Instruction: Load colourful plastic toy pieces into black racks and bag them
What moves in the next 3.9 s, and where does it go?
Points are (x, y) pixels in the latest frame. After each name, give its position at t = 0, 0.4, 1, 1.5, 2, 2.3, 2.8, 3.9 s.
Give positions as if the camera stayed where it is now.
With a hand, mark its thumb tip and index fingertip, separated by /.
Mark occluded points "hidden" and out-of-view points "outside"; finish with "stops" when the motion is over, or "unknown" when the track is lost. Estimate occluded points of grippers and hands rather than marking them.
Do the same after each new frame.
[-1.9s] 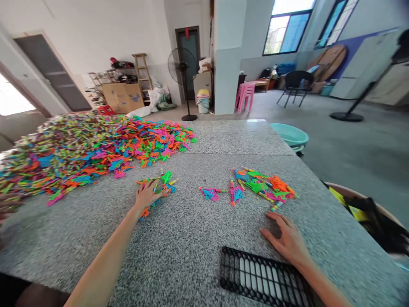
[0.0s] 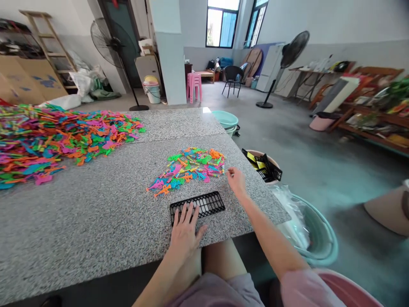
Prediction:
green and pink toy bunch: hidden (224, 165) (189, 207) (184, 211) (174, 213) stops
pink and blue toy bunch: hidden hidden hidden hidden hidden (204, 179) (207, 181) (175, 207)
left hand: (205, 229)/(200, 209) (214, 242)/(211, 218) (219, 242)/(216, 217) (216, 249)/(213, 227) (180, 222)/(174, 212) (179, 222)/(172, 215) (179, 225)/(175, 219) (179, 230)/(179, 226)
right hand: (223, 176)/(223, 176) (225, 173)/(228, 173) (177, 225)/(190, 223) (186, 221)/(187, 206) (201, 210)/(198, 198) (201, 212)/(199, 200) (218, 185)/(218, 185) (176, 211)/(171, 213)

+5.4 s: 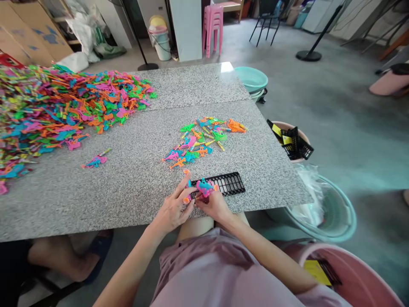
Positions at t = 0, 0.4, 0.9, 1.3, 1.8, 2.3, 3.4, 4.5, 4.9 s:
pink and blue toy bunch: (205, 188) (191, 190) (191, 187) (192, 187) hidden hidden hidden hidden hidden
green toy bunch: hidden hidden (220, 137) (203, 171) (199, 175) (194, 188) (189, 184) hidden hidden
orange and blue toy bunch: hidden hidden hidden hidden (178, 163) (178, 163) hidden (195, 190) (195, 190)
right hand: (198, 201)/(197, 201) (199, 202)/(194, 198) (221, 154)/(221, 153) (203, 183)/(204, 179) (196, 181)/(192, 175) (192, 188)/(187, 182) unknown

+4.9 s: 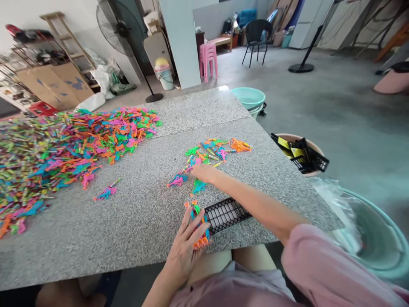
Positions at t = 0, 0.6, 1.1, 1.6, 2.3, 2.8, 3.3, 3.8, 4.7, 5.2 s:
green and blue toy bunch: (199, 184) (209, 212) (206, 219) (204, 220) hidden hidden hidden hidden hidden hidden
orange and blue toy bunch: (211, 175) (211, 175) (207, 172) (228, 204) (204, 217) hidden hidden hidden hidden hidden
pink and blue toy bunch: (178, 180) (178, 180) (178, 180) (178, 180) (178, 180) (182, 183) (212, 201) (201, 214) (199, 223) hidden
pink and blue toy bunch: hidden hidden hidden (196, 166) (196, 166) (196, 166) (196, 166) (196, 166) (219, 209) (199, 220)
left hand: (205, 240)/(209, 227) (203, 241)/(208, 229) (203, 239)/(207, 229) (204, 236)/(204, 229) (209, 236)/(209, 219) (208, 237)/(208, 222) (205, 236)/(206, 222) (204, 236)/(207, 224) (200, 236)/(201, 227) (201, 235)/(207, 215)
right hand: (196, 174)/(194, 177) (203, 214)/(199, 208) (209, 173)/(203, 169) (217, 215)/(217, 212) (211, 232)/(207, 231) (177, 173)/(176, 176) (206, 211)/(205, 211) (196, 208)/(194, 209) (212, 223)/(213, 218) (205, 236)/(201, 227)

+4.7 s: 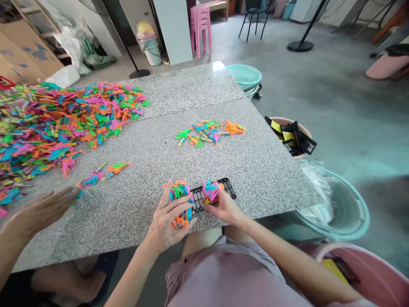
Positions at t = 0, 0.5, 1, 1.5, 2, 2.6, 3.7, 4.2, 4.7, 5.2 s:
pink and blue toy bunch: (211, 189) (191, 200) (190, 199) (190, 199) (191, 202) hidden hidden hidden hidden hidden
orange toy bunch: (231, 128) (231, 128) (231, 124) (224, 156) (220, 153) (198, 176) (202, 191) (201, 177) (196, 173) (189, 189)
orange toy bunch: hidden hidden hidden (236, 116) (236, 116) (236, 116) (236, 116) (236, 116) (236, 116) (207, 197)
left hand: (191, 215)/(193, 206) (193, 214)/(198, 196) (192, 211)/(195, 203) (191, 211)/(194, 203) (192, 212)/(193, 205) (192, 211)/(194, 205) (191, 208)/(194, 202) (191, 211)/(193, 204) (193, 216)/(203, 199) (190, 212)/(199, 201)
right hand: (204, 203)/(204, 198) (197, 215)/(193, 207) (226, 134)/(220, 133) (230, 171)/(221, 172) (220, 168)/(222, 170) (192, 190)/(190, 185) unknown

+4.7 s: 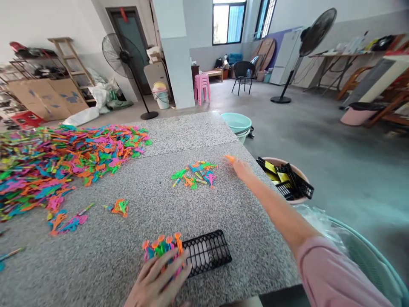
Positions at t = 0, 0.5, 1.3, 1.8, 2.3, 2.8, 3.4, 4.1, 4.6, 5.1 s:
orange toy bunch: (179, 245) (177, 241) (172, 235) hidden hidden hidden hidden hidden hidden hidden
orange toy bunch: (231, 159) (199, 255) (197, 253) (179, 258) (178, 251) hidden hidden hidden hidden hidden
pink and blue toy bunch: (210, 177) (210, 177) (210, 177) (210, 177) (213, 185) (214, 184) (186, 240) (176, 244) hidden hidden
orange and green toy bunch: hidden hidden hidden hidden hidden (193, 184) (193, 184) (194, 183) (191, 254) (192, 250)
left hand: (177, 291)/(191, 265) (173, 285)/(187, 268) (173, 280)/(185, 259) (183, 281)/(186, 263) (176, 274)/(187, 260) (177, 275)/(186, 259) (178, 273)/(186, 256) (176, 274)/(185, 258) (177, 272)/(182, 262) (177, 273)/(182, 262)
right hand: (237, 166)/(235, 162) (190, 271)/(190, 265) (189, 268)/(189, 264) (190, 275)/(186, 268) (210, 200)/(207, 198) (211, 195)/(208, 192) (180, 239)/(179, 240) (203, 186)/(203, 180) (185, 263)/(192, 257) (190, 260)/(191, 260)

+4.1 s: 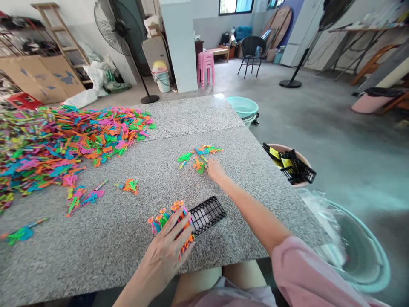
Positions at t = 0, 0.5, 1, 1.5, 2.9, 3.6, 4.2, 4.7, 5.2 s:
orange and green toy bunch: (201, 165) (202, 223) (202, 222) (188, 233) (193, 228) hidden hidden hidden hidden
orange and blue toy bunch: (203, 152) (203, 152) (203, 152) (203, 152) (196, 205) (188, 205) hidden hidden hidden
green toy bunch: (185, 159) (185, 159) (185, 159) (185, 159) (185, 159) (185, 159) (189, 170) (202, 214) (194, 224)
left hand: (189, 240)/(196, 227) (189, 238)/(193, 231) (189, 239)/(193, 231) (191, 241)/(195, 214) (189, 236)/(196, 227) (196, 243)/(203, 221) (191, 235)/(197, 211) (191, 230)/(197, 215) (194, 225)/(197, 211)
right hand: (210, 168)/(209, 164) (195, 233)/(201, 228) (199, 231)/(200, 232) (196, 231)/(193, 228) (192, 210)/(190, 210) (188, 208)/(184, 207) (197, 171)/(196, 170) (198, 227)/(197, 224) (196, 225)/(193, 219)

